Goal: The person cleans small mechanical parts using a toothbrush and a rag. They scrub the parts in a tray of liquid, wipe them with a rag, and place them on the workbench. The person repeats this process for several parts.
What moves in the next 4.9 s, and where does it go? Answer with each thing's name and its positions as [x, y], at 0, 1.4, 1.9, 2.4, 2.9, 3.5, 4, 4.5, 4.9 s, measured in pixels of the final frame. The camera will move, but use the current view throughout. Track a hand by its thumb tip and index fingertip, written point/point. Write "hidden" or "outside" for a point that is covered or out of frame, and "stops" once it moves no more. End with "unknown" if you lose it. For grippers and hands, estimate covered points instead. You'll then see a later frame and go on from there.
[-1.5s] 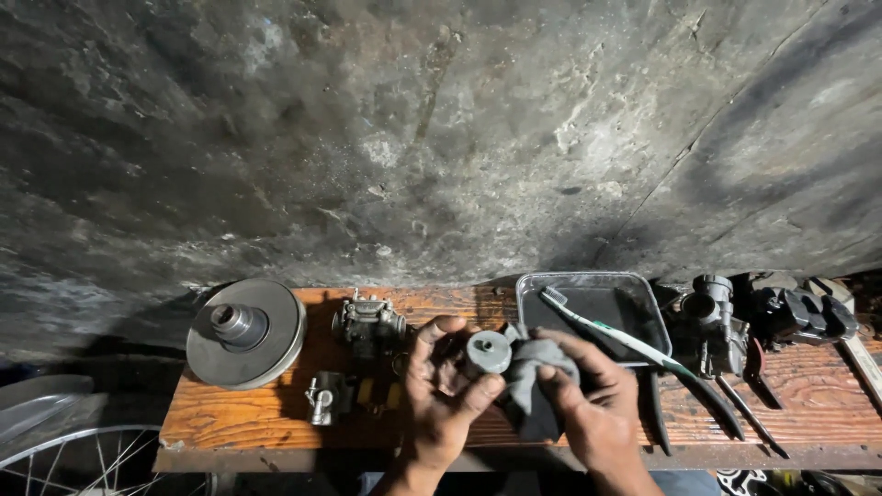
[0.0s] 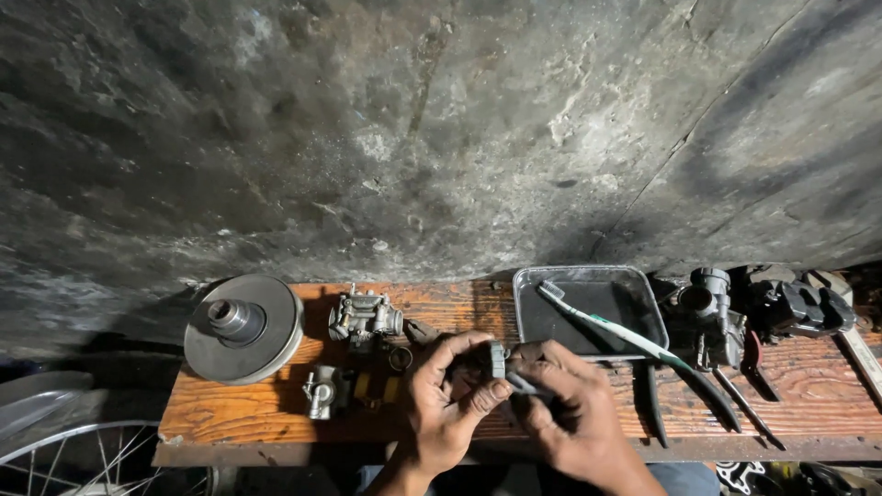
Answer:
grey rag: [531, 391] [489, 300] [476, 300] [471, 294] [468, 285] stops
green and white toothbrush: [615, 328] [615, 328] [615, 328] [615, 328] [620, 304] [651, 326] [651, 326] [651, 326] [637, 321]
left hand: [505, 386]/[490, 339] [489, 389]/[456, 335] [465, 330]/[452, 288] [489, 336]/[485, 303] [525, 301]/[515, 270] [524, 292]/[524, 274] [526, 291]/[526, 275] [528, 292]/[525, 274] [537, 307]/[547, 287]
right hand: [526, 392]/[507, 377] [506, 296]/[497, 263] [495, 323]/[495, 283] [552, 355]/[546, 320] [627, 324]/[606, 301] [577, 335]/[566, 334] [578, 326]/[565, 330] [569, 321]/[565, 325] [573, 317]/[581, 311]

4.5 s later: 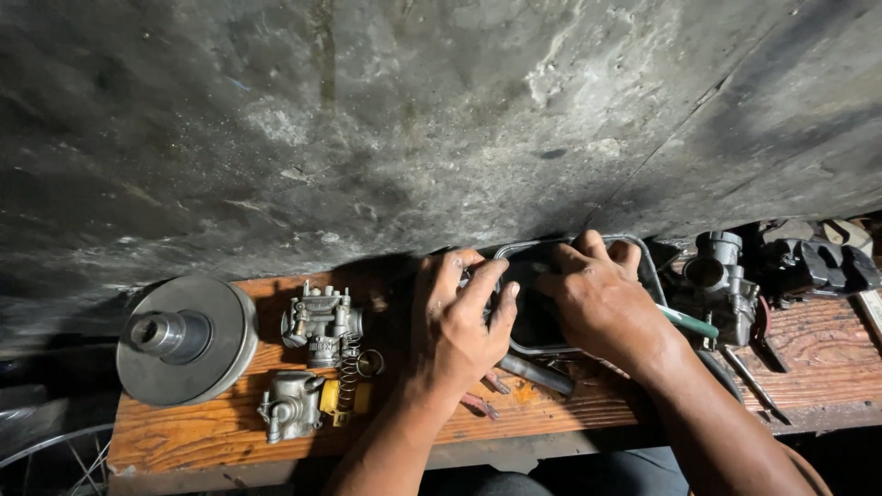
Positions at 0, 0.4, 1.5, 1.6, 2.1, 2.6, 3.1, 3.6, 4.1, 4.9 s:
green and white toothbrush: [650, 304] [635, 302] [627, 285] [629, 287] [630, 303] [620, 313] [615, 320] [621, 324] [615, 304] [621, 339]
slender brass carburetor jet: hidden [537, 289] [534, 281] [536, 282] [528, 290] [528, 293] [524, 293] [526, 291] [531, 296] [493, 269]
left hand: [509, 284]/[506, 263] [522, 297]/[532, 274] [534, 286]/[536, 277] [532, 288]/[534, 283] [536, 297]/[534, 286] [537, 301]/[537, 285] [538, 300]/[532, 284] [539, 300]/[536, 281] [539, 302]/[534, 294] [493, 289]/[486, 263]
right hand: [559, 302]/[554, 306] [563, 303]/[572, 295] [614, 310]/[613, 267] [619, 305]/[617, 269] [625, 325]/[626, 281] [622, 335]/[615, 290] [606, 335]/[607, 298] [608, 335]/[609, 298] [623, 352]/[604, 272] [532, 299]/[535, 258]

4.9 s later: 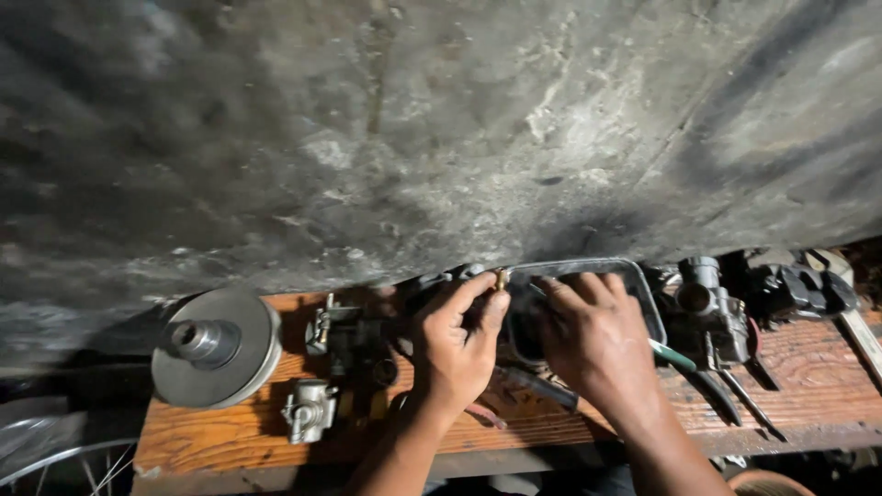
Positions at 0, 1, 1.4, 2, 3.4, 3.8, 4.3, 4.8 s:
grey rag: [438, 287] [455, 302] [483, 294] [469, 309] [448, 335] [448, 334] [483, 304] [485, 324]
slender brass carburetor jet: [502, 281] [451, 323] [458, 320] [453, 331] hidden hidden [465, 317] [466, 334]
left hand: [502, 299]/[495, 277] [453, 338]/[452, 320] [456, 336]/[453, 317] [453, 339]/[455, 328] [450, 355]/[449, 364] [451, 348]/[450, 353] [457, 340]/[456, 323] [467, 339]/[464, 334]
right hand: [537, 312]/[539, 275] [462, 315]/[468, 298] [497, 290]/[500, 273] [491, 330]/[492, 304] [479, 369]/[464, 338] [460, 380]/[462, 344] [512, 310]/[513, 292] [496, 318]/[492, 303]

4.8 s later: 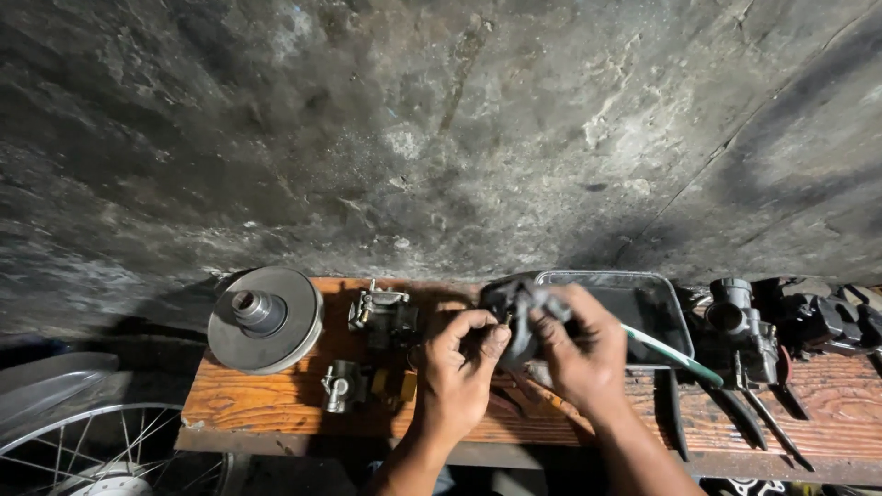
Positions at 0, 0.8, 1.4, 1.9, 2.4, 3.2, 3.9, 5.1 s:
grey rag: [522, 317] [508, 331] [501, 321] [538, 294] [511, 285] [486, 302] [484, 286] [478, 297]
slender brass carburetor jet: [502, 325] [478, 311] [488, 316] [485, 315] hidden hidden hidden hidden
left hand: [503, 329]/[499, 327] [477, 322]/[480, 315] [488, 328]/[493, 324] [486, 329]/[489, 325] [463, 381]/[462, 380] [459, 375]/[471, 366] [529, 344]/[510, 338] [573, 323]/[567, 317]
right hand: [532, 312]/[529, 299] [534, 352]/[511, 334] [507, 362]/[506, 326] [575, 306]/[556, 283] [537, 309]/[517, 280] [496, 329]/[475, 304] [518, 316]/[487, 280] [642, 351]/[650, 337]

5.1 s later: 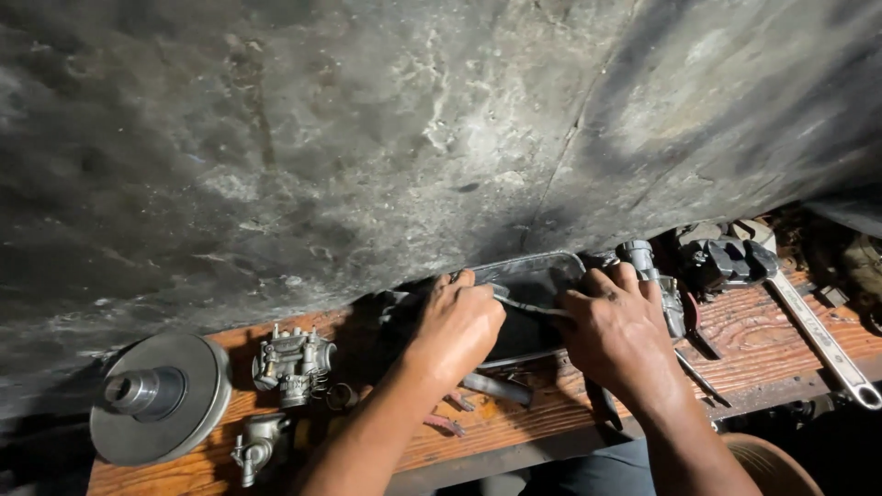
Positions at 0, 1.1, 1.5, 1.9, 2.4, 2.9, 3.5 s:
green and white toothbrush: [562, 314] [553, 323] [553, 319] [539, 315] [554, 316] stops
left hand: [498, 317]/[492, 311] [485, 322]/[481, 322] [483, 322]/[487, 307] [490, 339]/[485, 328] [487, 325]/[487, 344] [481, 325]/[482, 340] [456, 330]/[478, 348]
right hand: [564, 332]/[568, 316] [526, 338]/[528, 308] [525, 340]/[523, 314] [534, 333]/[539, 309] [546, 332]/[556, 309] [544, 334]/[550, 306] [541, 328]/[541, 301]

